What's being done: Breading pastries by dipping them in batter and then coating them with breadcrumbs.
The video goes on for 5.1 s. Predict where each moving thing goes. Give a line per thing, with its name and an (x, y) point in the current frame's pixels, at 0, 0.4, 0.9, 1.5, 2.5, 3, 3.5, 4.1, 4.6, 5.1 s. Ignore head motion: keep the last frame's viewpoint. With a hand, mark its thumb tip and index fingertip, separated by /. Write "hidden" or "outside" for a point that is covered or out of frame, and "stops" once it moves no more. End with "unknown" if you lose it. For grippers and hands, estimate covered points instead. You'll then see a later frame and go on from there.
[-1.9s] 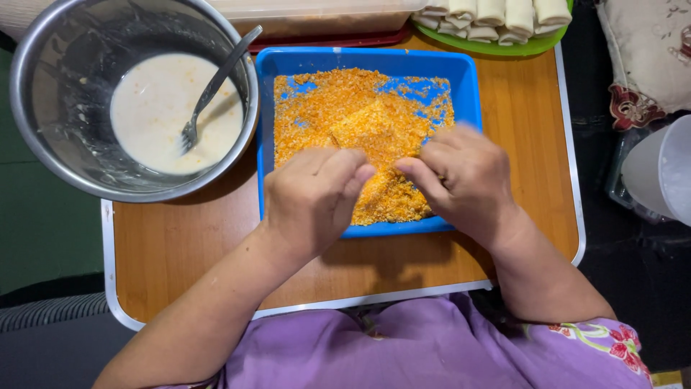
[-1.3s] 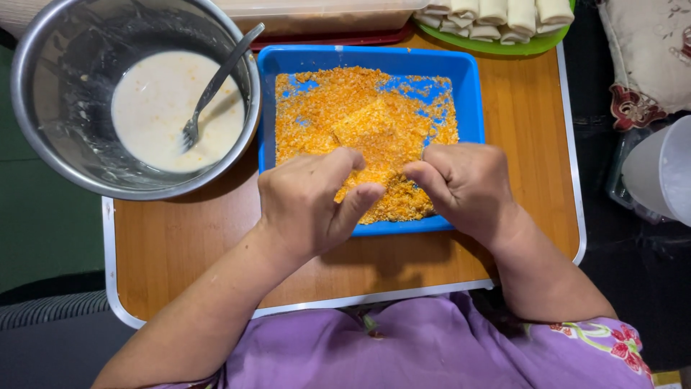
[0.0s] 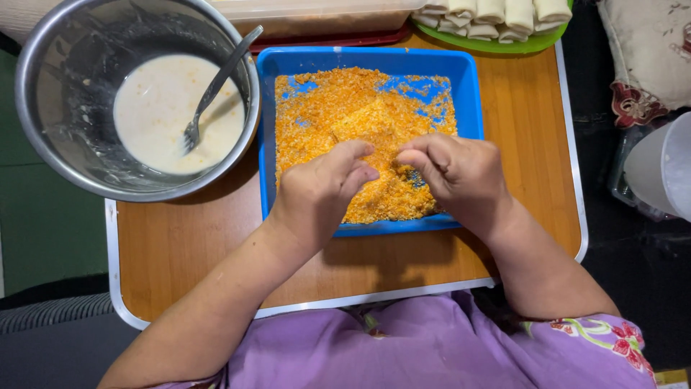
breaded pastry roll: (364, 123) (364, 123) (364, 123) (381, 133) (369, 135) (385, 142) (388, 163) (382, 161) (387, 153) (378, 159)
left hand: (373, 173)/(364, 149) (329, 155)/(351, 98) (326, 162)/(342, 98) (368, 167)/(367, 101) (364, 164)/(345, 97) (364, 176)/(359, 98) (371, 181)/(384, 109) (369, 181)/(367, 100) (381, 190)/(362, 95) (363, 178)/(350, 87)
right hand: (402, 158)/(409, 154) (369, 180)/(367, 118) (370, 198)/(354, 139) (381, 159)/(375, 109) (379, 155)/(374, 98) (389, 159)/(383, 104) (394, 185)/(388, 146) (387, 184)/(377, 145) (397, 172)/(395, 137) (387, 175)/(386, 144)

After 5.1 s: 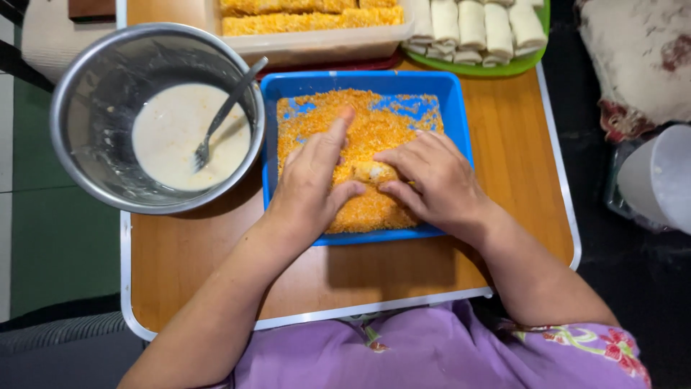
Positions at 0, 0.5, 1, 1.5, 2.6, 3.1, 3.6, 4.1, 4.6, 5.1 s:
breaded pastry roll: (374, 172) (368, 128) outside outside outside stops
left hand: (361, 192)/(346, 109) (329, 151)/(347, 113) (347, 150)/(359, 122) (352, 147)/(366, 112) (355, 156)/(367, 113) (362, 153)/(368, 111) (377, 160)/(369, 110) stops
right hand: (383, 188)/(381, 159) (418, 115)/(406, 113) outside outside outside outside outside outside outside outside

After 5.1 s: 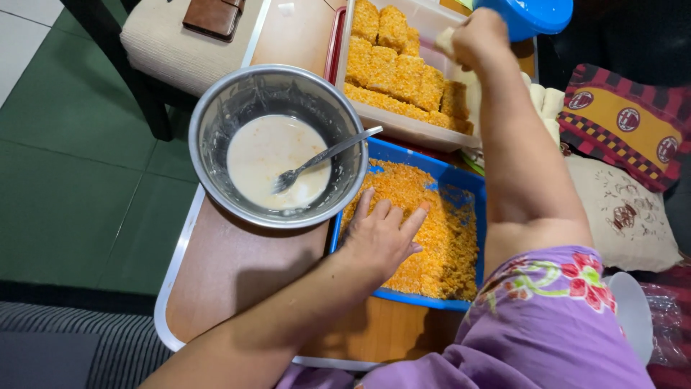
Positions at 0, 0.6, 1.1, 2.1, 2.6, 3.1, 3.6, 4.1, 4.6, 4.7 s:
white pastry roll: (448, 42) (336, 91) (269, 186) (251, 165) (251, 165) (232, 161) (244, 163) stops
metal fork: (326, 156) (326, 156) (317, 150) (297, 138) (327, 136) (295, 147) (286, 133) (304, 150) (287, 144) (299, 137)
right hand: (454, 41)/(457, 39) (360, 89)/(341, 69) (258, 172)/(253, 164) (317, 142)/(307, 134) (345, 133)/(336, 130) (314, 144)/(304, 144) (299, 132)/(292, 130) (320, 150)/(309, 148) (303, 143)/(296, 139) (314, 135)/(305, 132)

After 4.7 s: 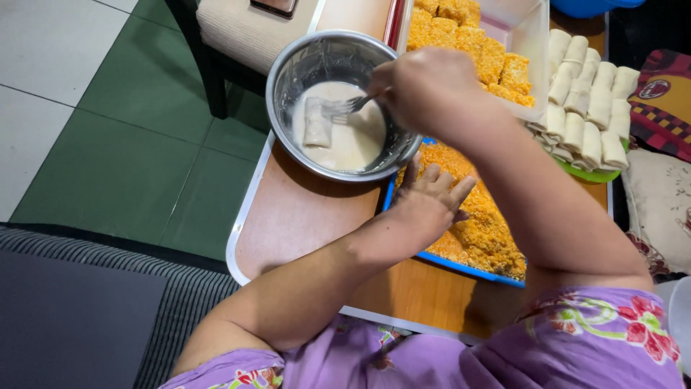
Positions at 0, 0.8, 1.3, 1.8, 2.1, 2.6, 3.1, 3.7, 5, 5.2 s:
white pastry roll: (317, 122) (303, 118) (318, 104) (501, 147) (494, 213) (477, 215) stops
metal fork: (366, 99) (340, 127) (357, 123) (536, 176) (580, 239) (468, 124) (382, 130) (422, 128) stops
left hand: (463, 216)/(471, 176) (459, 217)/(464, 205) (456, 196)/(462, 174) (429, 194)/(455, 176) (437, 187)/(468, 167) (431, 191)/(460, 166) (429, 199)/(444, 176) (431, 218)/(440, 194) (428, 253)/(404, 200) (433, 255)/(415, 204)
right hand: (383, 95)/(374, 92) (348, 131)/(315, 100) (360, 120)/(319, 102) (527, 183)/(506, 147) (546, 234)/(499, 205) (460, 132)/(451, 112) (379, 132)/(368, 119) (479, 223)/(477, 200) (468, 267)/(487, 221) (457, 259)/(478, 218)

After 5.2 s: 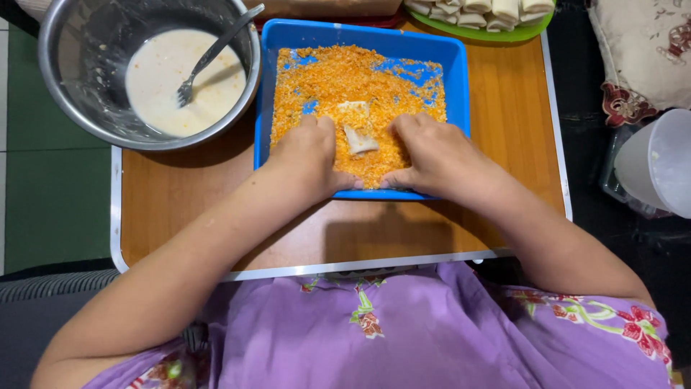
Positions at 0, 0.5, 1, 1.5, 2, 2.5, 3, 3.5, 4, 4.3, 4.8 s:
white pastry roll: (357, 128) (357, 128) (357, 128) (357, 128) (357, 128) (367, 112) (366, 122) stops
left hand: (357, 188)/(324, 139) (347, 131)/(346, 129) (334, 115)/(339, 66) (333, 124)/(338, 84) (354, 126)/(360, 106) (346, 122)/(355, 94) (333, 176)/(317, 140) (344, 173)/(341, 151) (349, 129)/(378, 99) (348, 120)/(371, 88) (309, 122)/(321, 82)
right hand: (383, 184)/(398, 131) (380, 105)/(411, 109) (399, 90)/(387, 71) (372, 113)/(349, 91) (373, 132)/(377, 121) (359, 171)/(374, 123) (398, 170)/(387, 132) (371, 165)/(362, 149) (409, 91)/(397, 75) (400, 95)/(405, 81) (383, 137)/(374, 106)

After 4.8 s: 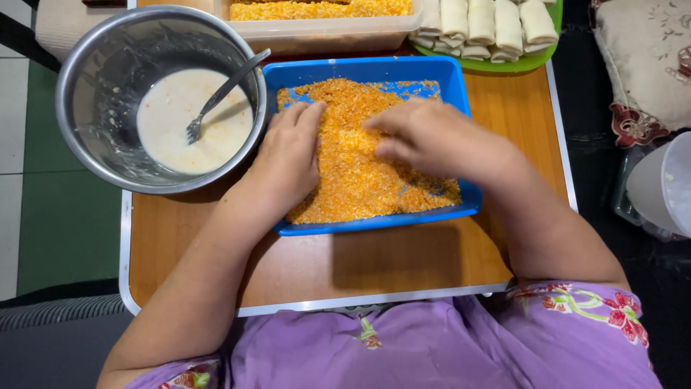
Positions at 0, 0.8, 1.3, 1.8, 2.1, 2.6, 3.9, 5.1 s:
left hand: (309, 141)/(319, 103) (343, 131)/(353, 92) (363, 170)/(358, 105) (360, 170)/(351, 109) (359, 169)/(360, 123) (350, 151)/(348, 101) (315, 131)/(300, 87) (340, 160)/(331, 84)
right hand: (380, 153)/(371, 124) (379, 135)/(356, 124) (383, 175)/(371, 116) (405, 174)/(390, 104) (397, 171)/(398, 135) (382, 122)/(370, 105) (389, 93)/(381, 75) (363, 162)/(340, 118)

